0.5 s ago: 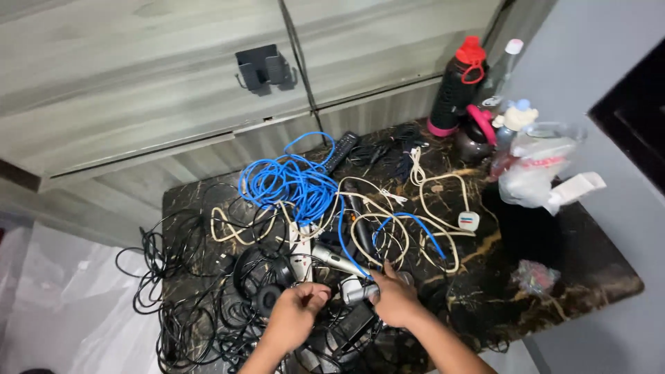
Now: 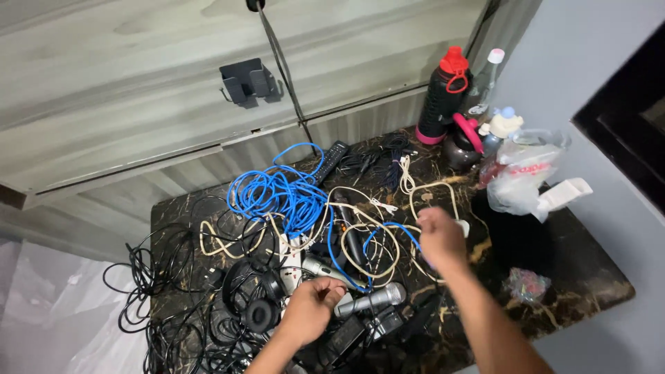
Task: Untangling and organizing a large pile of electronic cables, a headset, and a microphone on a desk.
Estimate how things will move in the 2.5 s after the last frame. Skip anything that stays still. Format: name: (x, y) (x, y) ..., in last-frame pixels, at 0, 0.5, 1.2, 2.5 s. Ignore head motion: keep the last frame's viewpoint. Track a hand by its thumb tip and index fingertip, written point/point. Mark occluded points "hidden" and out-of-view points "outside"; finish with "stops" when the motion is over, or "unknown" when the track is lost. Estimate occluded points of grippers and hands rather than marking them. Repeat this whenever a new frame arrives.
thin black cable: (364, 278) (358, 280) (369, 289) (354, 334)
left hand: (341, 292)/(344, 292) (338, 293)/(340, 291) (343, 309)/(346, 307) (365, 310)/(368, 314)
right hand: (424, 222)/(420, 222) (407, 224)/(412, 238) (424, 247)/(432, 229) outside/(331, 371)

